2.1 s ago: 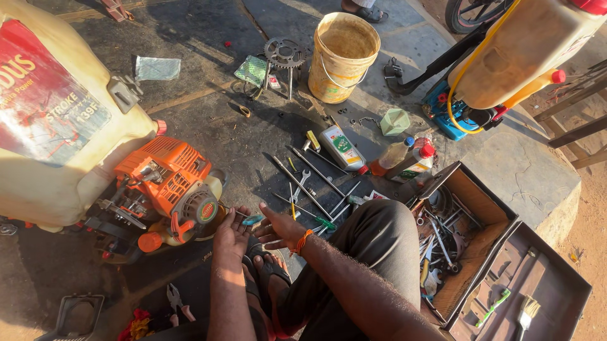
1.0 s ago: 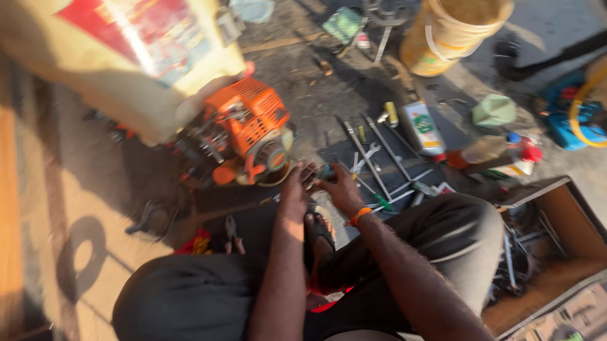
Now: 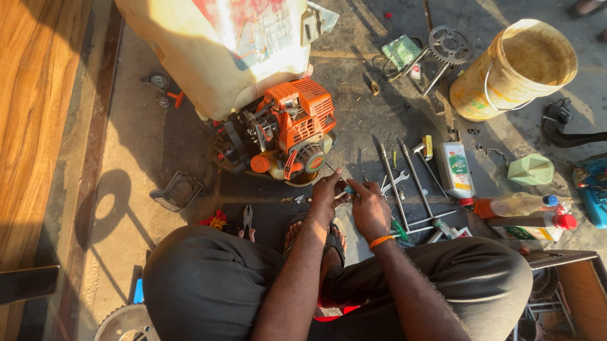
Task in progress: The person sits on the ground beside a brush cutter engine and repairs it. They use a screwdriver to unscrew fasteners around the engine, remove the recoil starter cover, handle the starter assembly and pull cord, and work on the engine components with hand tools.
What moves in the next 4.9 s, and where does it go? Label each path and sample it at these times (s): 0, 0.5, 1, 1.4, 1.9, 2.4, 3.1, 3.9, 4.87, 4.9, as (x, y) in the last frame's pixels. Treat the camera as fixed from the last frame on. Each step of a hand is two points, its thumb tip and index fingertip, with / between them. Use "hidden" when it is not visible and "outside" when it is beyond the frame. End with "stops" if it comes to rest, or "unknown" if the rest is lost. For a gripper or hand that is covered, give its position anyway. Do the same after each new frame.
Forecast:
teal-handled screwdriver: (348, 190) (379, 219) (393, 255) (407, 252) (413, 254) (414, 235) outside outside outside outside
bunch of long metal screws: (340, 195) (367, 221) (382, 258) (397, 268) (405, 254) (396, 234) outside outside outside outside
left hand: (344, 160)/(344, 173) (365, 191)/(376, 190) (383, 226)/(384, 230) (392, 233)/(404, 234) (406, 224)/(411, 224) (393, 207)/(402, 203) outside/(353, 335) outside outside outside
right hand: (352, 193)/(349, 179) (386, 207)/(369, 221) (407, 243)/(404, 237) (401, 263)/(401, 249) (431, 249)/(416, 243) (449, 216)/(436, 217) outside outside outside outside

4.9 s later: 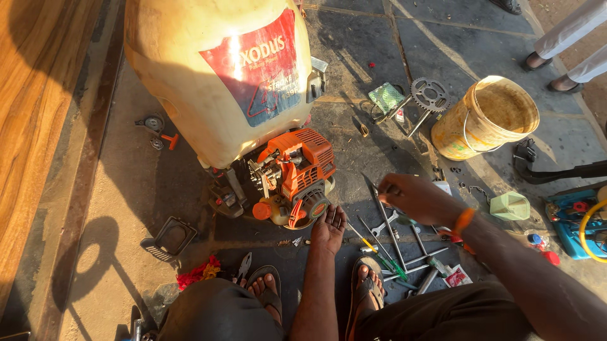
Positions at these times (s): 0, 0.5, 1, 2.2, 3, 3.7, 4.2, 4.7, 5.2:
teal-handled screwdriver: (386, 194) (449, 222) hidden (418, 190) (425, 189) (427, 194) (428, 194) (425, 198) (425, 204)
bunch of long metal screws: (335, 219) (371, 217) (382, 216) (365, 193) (367, 193) (366, 196) stops
left hand: (322, 198)/(332, 197) (358, 198)/(368, 197) (368, 198)/(377, 197) (354, 179)/(361, 178) (354, 178)/(362, 177) (354, 181)/(362, 180) (357, 181)/(363, 182) stops
right hand: (383, 198)/(384, 196) (444, 227)/(445, 227) (475, 198)/(472, 198) (423, 196)/(417, 186) (425, 195)/(418, 185) (427, 201)/(420, 191) (429, 200)/(420, 192) (425, 204)/(417, 196) (425, 210)/(417, 201)

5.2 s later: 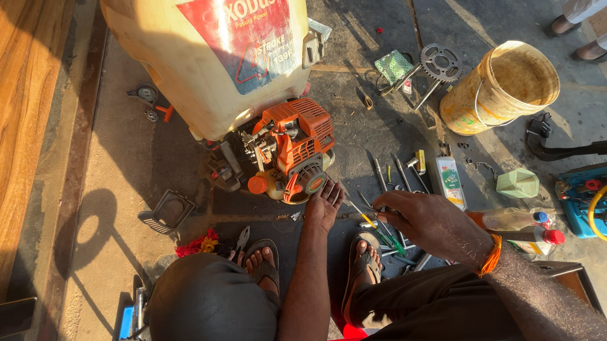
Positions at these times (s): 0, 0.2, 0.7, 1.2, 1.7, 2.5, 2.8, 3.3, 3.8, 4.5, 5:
teal-handled screwdriver: (381, 210) (383, 211) (384, 212) (385, 214) (387, 219) (386, 218) (387, 217) (395, 218) (399, 217) (399, 220) (384, 221)
bunch of long metal screws: (332, 194) (332, 196) (333, 198) (335, 197) (338, 199) (337, 199) (337, 199) (344, 200) (351, 198) (350, 200) (340, 201)
left hand: (319, 176)/(328, 175) (322, 175)/(329, 176) (324, 176)/(331, 177) (323, 177)/(332, 177) (327, 180)/(334, 179) (327, 182)/(334, 179) (327, 181)/(334, 179) (334, 179)/(343, 180) (344, 177)/(352, 176) (340, 180)/(348, 177) (329, 182)/(337, 178)
right hand: (379, 219)/(373, 206) (381, 221)/(376, 207) (382, 222)/(376, 207) (385, 221)/(377, 208) (385, 229)/(381, 215) (387, 228)/(380, 214) (388, 226)/(380, 213) (398, 228)/(395, 217) (407, 226)/(403, 213) (399, 229)/(398, 219) (387, 229)/(380, 218)

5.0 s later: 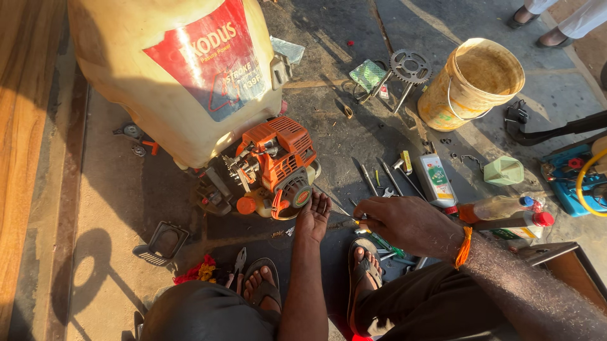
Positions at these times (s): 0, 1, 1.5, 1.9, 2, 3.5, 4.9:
teal-handled screwdriver: (360, 219) (360, 246) (366, 239) (366, 231) (365, 229) (299, 248) (315, 256)
bunch of long metal screws: (321, 207) (300, 237) (300, 231) (301, 229) (300, 228) (275, 240) (292, 246)
left hand: (306, 188)/(314, 183) (288, 218)/(296, 216) (285, 211)/(291, 210) (285, 209)/(291, 208) (284, 210)/(291, 208) (258, 214)/(266, 208) (278, 215)/(286, 213)
right hand: (365, 227)/(356, 217) (361, 256)/(354, 242) (366, 248)/(359, 233) (367, 241)/(363, 230) (364, 238)/(364, 233) (281, 231)/(279, 243) (309, 266)/(328, 230)

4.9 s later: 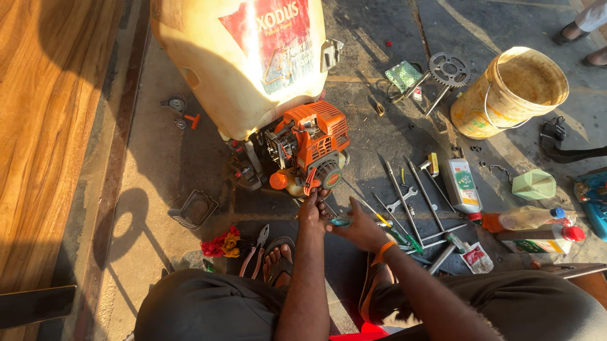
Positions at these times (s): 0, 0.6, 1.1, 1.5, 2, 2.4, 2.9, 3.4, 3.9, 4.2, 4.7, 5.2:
teal-handled screwdriver: (339, 222) (329, 210) (344, 217) (340, 224) (339, 217) (337, 209) (400, 197) (409, 181) (412, 183) (408, 189) (402, 200) (413, 186)
bunch of long metal screws: (322, 204) (320, 203) (320, 204) (323, 207) (322, 206) (325, 205) (327, 200) (341, 193) stops
left hand: (312, 173)/(320, 173) (308, 174)/(317, 174) (309, 175)/(316, 173) (310, 178)/(318, 178) (307, 180)/(317, 179) (311, 180)/(320, 182) (311, 182)/(320, 179) (329, 173)/(334, 174) (327, 173)/(335, 172) (329, 174)/(335, 174) (321, 173)/(328, 169) (326, 173)/(330, 173)
right hand: (333, 229)/(353, 200) (337, 227)/(327, 206) (335, 218)/(328, 231) (350, 228)/(343, 200) (345, 227)/(342, 210) (354, 222)/(340, 202) (407, 204)/(395, 187) (419, 189)/(403, 172) (419, 192)/(403, 173) (455, 166)/(449, 155) (414, 206)/(395, 192) (419, 194)/(408, 182)

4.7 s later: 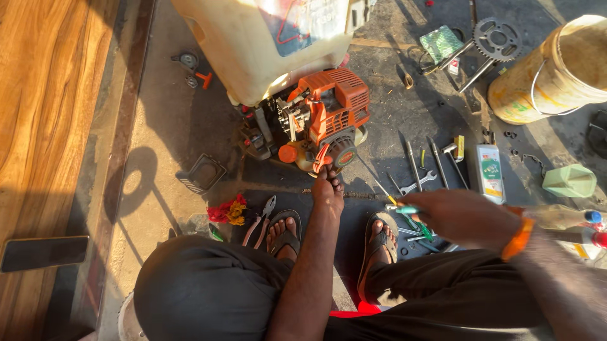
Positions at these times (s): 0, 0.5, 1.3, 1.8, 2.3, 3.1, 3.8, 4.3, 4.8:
teal-handled screwdriver: (406, 209) (422, 197) (431, 199) (432, 195) (442, 199) (449, 197) (441, 198) stops
bunch of long metal screws: (334, 181) (336, 183) (339, 186) (342, 186) (348, 187) (353, 185) (348, 185) stops
left hand: (320, 161)/(328, 158) (326, 161)/(330, 162) (330, 160)/(335, 162) (337, 160)/(340, 165) (341, 163)/(345, 167) (344, 160)/(348, 161) (340, 162)/(342, 168) (341, 161)/(343, 166) (335, 165)/(344, 162)
right hand: (420, 220)/(400, 199) (427, 209)/(417, 190) (435, 210)/(421, 187) (439, 208)/(430, 192) (447, 212)/(437, 192) (451, 207)/(436, 186) (444, 208)/(429, 186) (444, 207)/(430, 186) (444, 209)/(432, 190)

